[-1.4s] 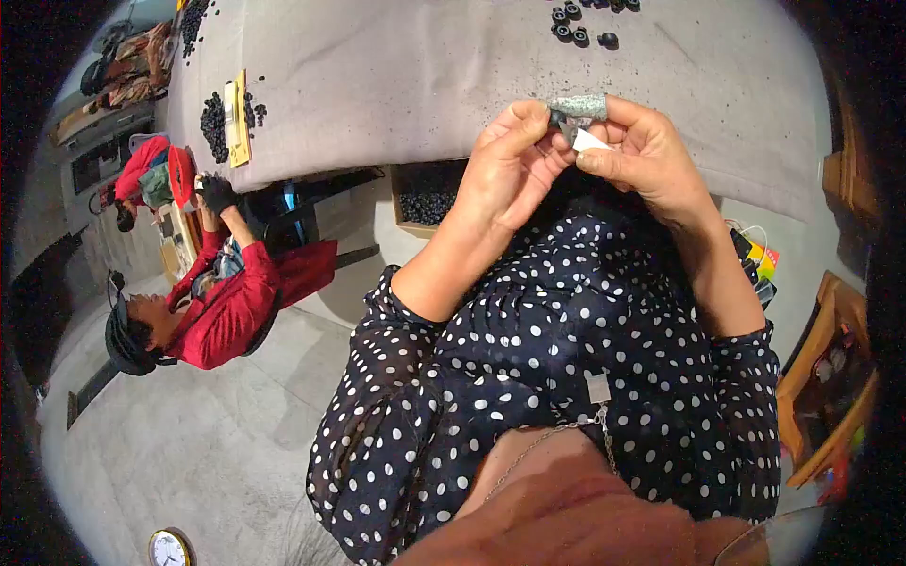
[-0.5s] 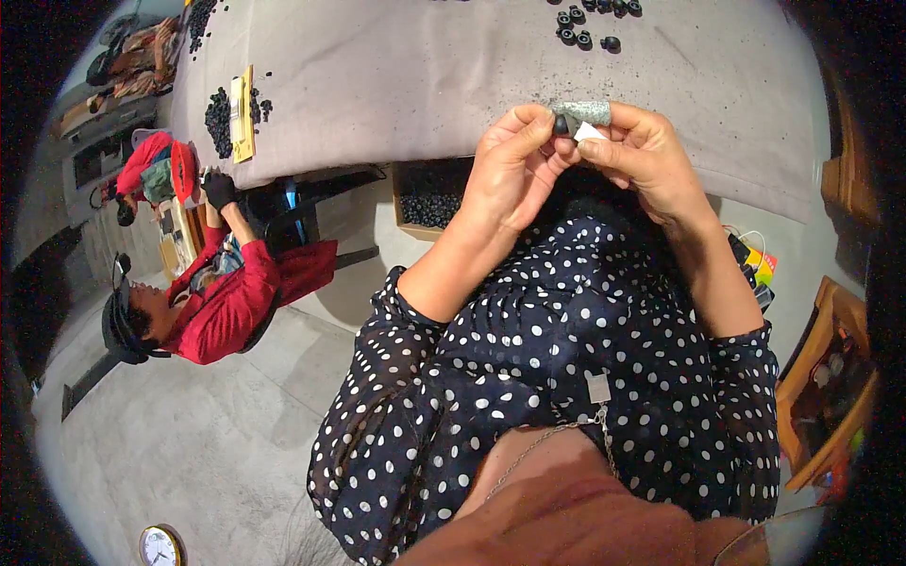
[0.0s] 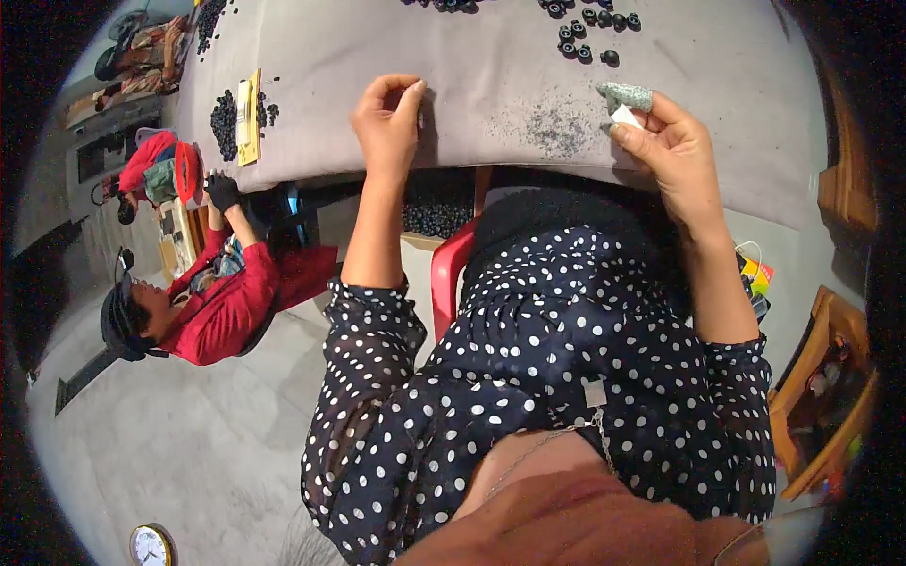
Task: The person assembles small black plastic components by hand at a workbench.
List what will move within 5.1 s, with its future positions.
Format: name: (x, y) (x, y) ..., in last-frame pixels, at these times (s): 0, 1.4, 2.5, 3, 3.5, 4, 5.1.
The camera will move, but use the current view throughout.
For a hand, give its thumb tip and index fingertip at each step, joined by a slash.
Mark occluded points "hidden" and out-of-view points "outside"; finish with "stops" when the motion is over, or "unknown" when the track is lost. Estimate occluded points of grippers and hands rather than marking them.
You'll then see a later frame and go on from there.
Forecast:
white-handled trimming knife: (624, 117) (598, 148) (588, 162) (583, 172) stops
small black plastic cap: hidden (550, 128) (562, 145) (555, 146) stops
left hand: (420, 86)/(414, 81) (535, 122)/(551, 109) (547, 141)/(571, 118) stops
right hand: (614, 129)/(605, 103) (594, 159)/(582, 128) (589, 177)/(573, 148) (582, 184)/(567, 154) (584, 180)/(564, 153) (580, 173)/(558, 148) (582, 181)/(562, 152)

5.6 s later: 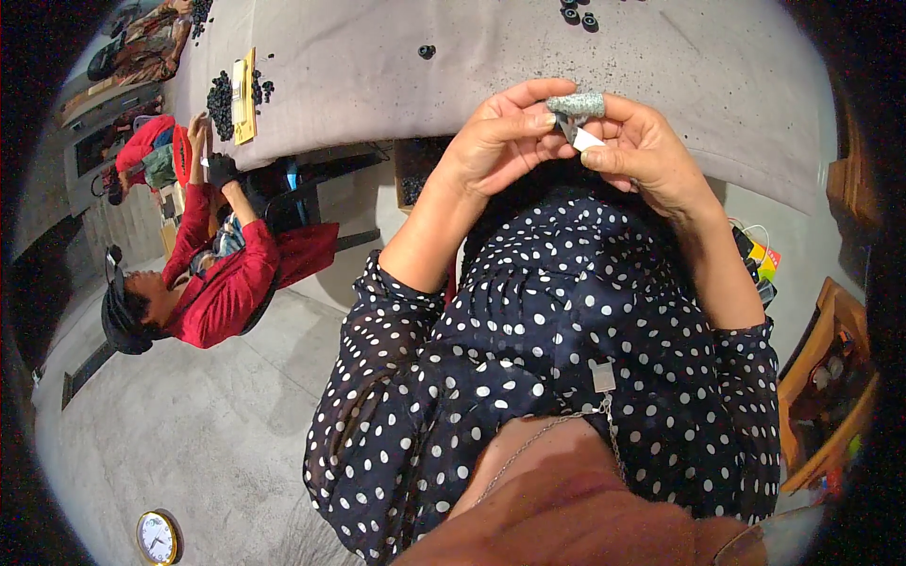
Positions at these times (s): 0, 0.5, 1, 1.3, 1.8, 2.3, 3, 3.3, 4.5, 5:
white-handled trimming knife: (586, 140) (587, 138) (582, 138) (608, 104) (632, 84) (633, 82) (591, 126) (592, 129) (590, 120) (586, 129)
small black plastic cap: (561, 119) (561, 124) (557, 130) (434, 54) (411, 55) stops
small black plastic cap: hidden hidden hidden hidden (589, 25) (608, 38) (566, 94) (565, 99) stops
left hand: (546, 118)/(572, 89) (551, 120)/(571, 91) (547, 127)/(570, 94) (434, 64)/(431, 47) (534, 25)/(543, 9) (589, 39)/(603, 28) (547, 88)/(556, 79) (547, 94)/(554, 80) (550, 104)/(561, 86) (545, 102)/(556, 81)
right hand: (586, 151)/(565, 123) (588, 151)/(565, 121) (582, 152)/(562, 125) (603, 117)/(588, 90) (631, 94)/(618, 66) (632, 88)/(620, 64) (593, 135)/(574, 98) (595, 140)/(572, 105) (591, 130)/(575, 119) (585, 137)/(568, 116)

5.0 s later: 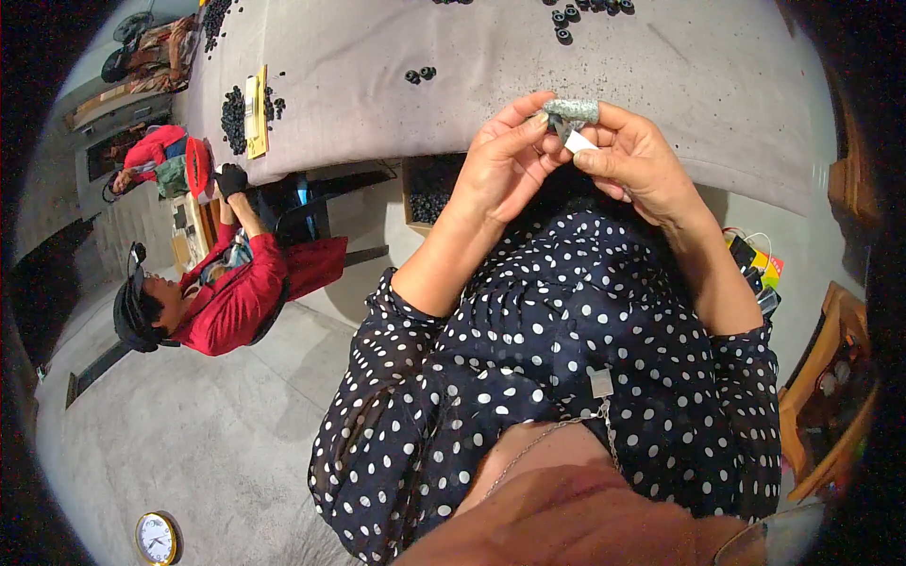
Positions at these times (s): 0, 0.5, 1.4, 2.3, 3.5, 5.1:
white-handled trimming knife: (578, 143) (577, 143) (623, 101) (626, 92) (575, 149) (573, 148)
small black plastic cap: (553, 120) (552, 120) (411, 69) (403, 81) stops
small black plastic cap: hidden hidden (565, 39) (560, 41) (554, 125) (548, 128)
left hand: (539, 118)/(550, 98) (538, 121)/(548, 96) (408, 71)/(403, 60) (568, 43)/(565, 33) (537, 117)/(554, 112) (535, 124)/(544, 101)
right hand: (576, 151)/(561, 131) (578, 152)/(558, 126) (620, 114)/(606, 87) (622, 101)/(610, 89) (575, 157)/(558, 126) (572, 157)/(551, 131)

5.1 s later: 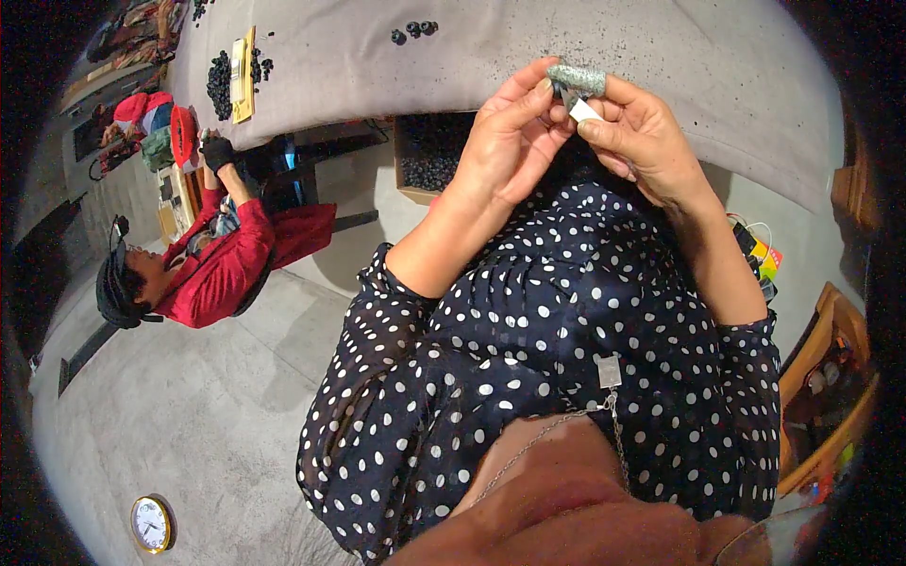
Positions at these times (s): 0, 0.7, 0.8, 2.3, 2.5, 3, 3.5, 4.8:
white-handled trimming knife: (583, 112) (586, 102) (585, 103) (582, 114) (583, 112) (583, 103) (578, 99) (640, 69)
small black plastic cap: (558, 88) (560, 91) (559, 89) (560, 87) (560, 86) (558, 85) (552, 81) (400, 37)
left hand: (542, 84)/(552, 61) (541, 90)/(555, 61) (541, 88)/(554, 60) (547, 83)/(549, 54) (545, 85)/(550, 56) (546, 83)/(548, 53) (542, 86)/(542, 53) (581, 4)/outside
right hand: (582, 121)/(559, 92) (586, 111)/(564, 90) (585, 114)/(562, 91) (582, 122)/(560, 84) (584, 122)/(561, 86) (580, 113)/(561, 77) (575, 111)/(556, 79) (637, 77)/(623, 47)

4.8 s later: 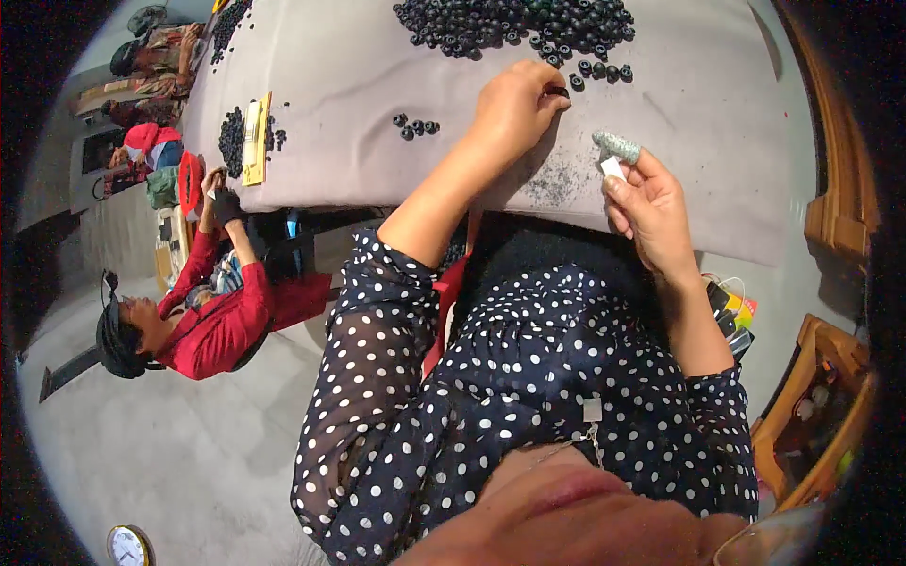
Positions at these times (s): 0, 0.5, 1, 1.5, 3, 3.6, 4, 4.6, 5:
white-handled trimming knife: (612, 168) (571, 205) (561, 218) (564, 215) (560, 214) (562, 218) (561, 219) (563, 213) (559, 226)
small black plastic cap: (559, 93) (551, 183) (545, 188) (546, 194) hidden (542, 194) stops
left hand: (564, 102)/(558, 84) (536, 180)/(541, 169) (530, 185)/(537, 170) (533, 190)/(543, 175) unknown
right hand: (608, 178)/(598, 147) (571, 217)/(563, 179) (561, 233)/(548, 193) (565, 228)/(546, 195) (563, 225)/(544, 204) (564, 225)/(545, 196) (561, 231)/(543, 195) (562, 224)/(548, 206) (559, 235)/(543, 210)

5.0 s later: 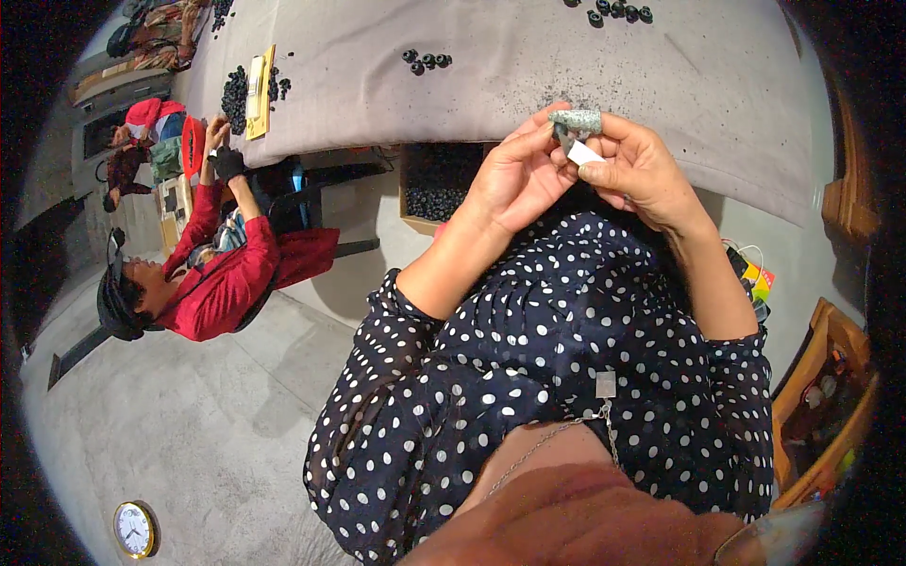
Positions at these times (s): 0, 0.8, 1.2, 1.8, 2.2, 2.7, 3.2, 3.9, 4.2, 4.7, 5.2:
white-handled trimming knife: (582, 154) (584, 151) (581, 151) (597, 123) (618, 118) (625, 107) (636, 91) (591, 157) (552, 122) (563, 94) (567, 97)
small black plastic cap: (559, 130) (561, 131) (562, 133) (395, 65) stops
small black plastic cap: hidden hidden hidden (593, 19) (593, 19) (593, 31) (520, 75) (530, 131) (517, 112) (511, 93) (521, 76)
left hand: (547, 124)/(564, 105) (550, 125)/(567, 106) (552, 125)/(567, 106) (392, 66)/(389, 59) (559, 16)/outside (603, 44)/(595, 24) (521, 79)/(525, 69) (524, 130)/(540, 122) (509, 114)/(523, 105) (498, 97)/(517, 86) (507, 80)/(527, 67)
right hand: (582, 163)/(564, 139) (583, 159)/(568, 137) (582, 162)/(565, 142) (597, 131)/(583, 113) (613, 127)/(600, 99) (623, 116)/(611, 90) (637, 94)/(625, 77) (592, 162)/(579, 145) (562, 123)/(551, 109) (565, 109)/(557, 92) (560, 109)/(547, 79)

